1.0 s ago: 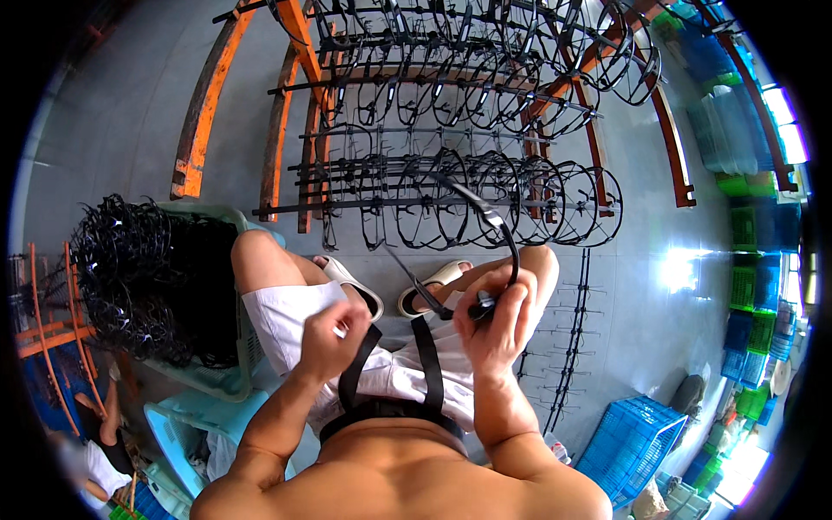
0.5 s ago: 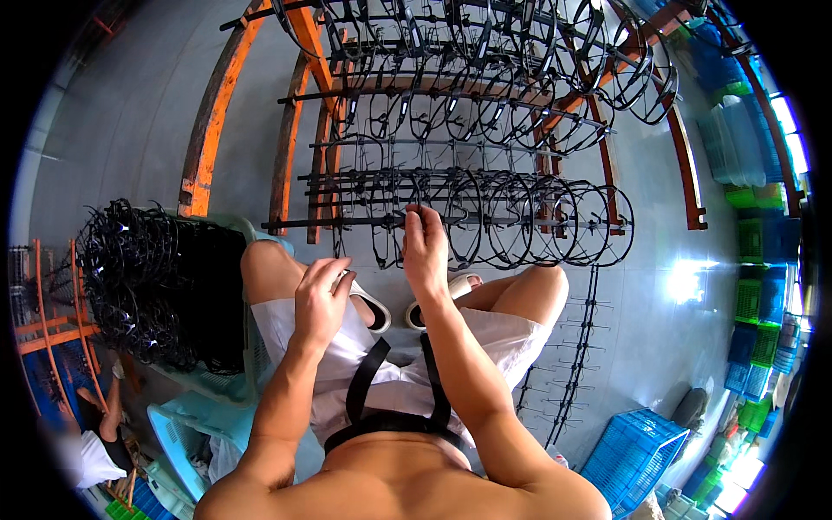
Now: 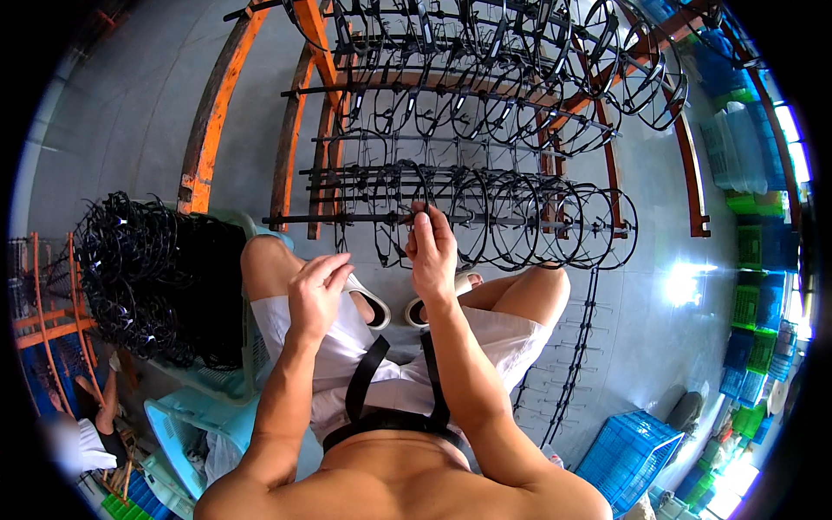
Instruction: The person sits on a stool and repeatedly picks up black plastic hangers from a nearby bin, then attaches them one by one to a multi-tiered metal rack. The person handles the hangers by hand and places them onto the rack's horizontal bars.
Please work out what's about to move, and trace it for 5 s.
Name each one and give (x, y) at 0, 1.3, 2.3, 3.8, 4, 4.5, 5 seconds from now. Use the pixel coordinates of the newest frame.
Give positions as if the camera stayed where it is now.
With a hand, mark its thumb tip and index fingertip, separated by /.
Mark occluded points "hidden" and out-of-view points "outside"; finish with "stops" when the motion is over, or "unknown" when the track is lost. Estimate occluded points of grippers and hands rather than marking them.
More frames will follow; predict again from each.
black plastic hanger: hidden hidden (373, 233) (371, 208) (349, 215) hidden hidden
black metal bar with hooks and hangers: (455, 221) (455, 221) (455, 221) (455, 221) (455, 221) (467, 199) hidden
left hand: (349, 268)/(346, 256) (169, 276)/(172, 272) (344, 275)/(341, 263) (339, 246)/(342, 238) (285, 227)/(282, 211) (283, 212)/(283, 204) unknown
right hand: (421, 215)/(411, 207) (305, 326)/(301, 311) (380, 225)/(372, 239) (367, 271)/(376, 233) (497, 338)/(486, 312) (593, 221)/(597, 221) unknown

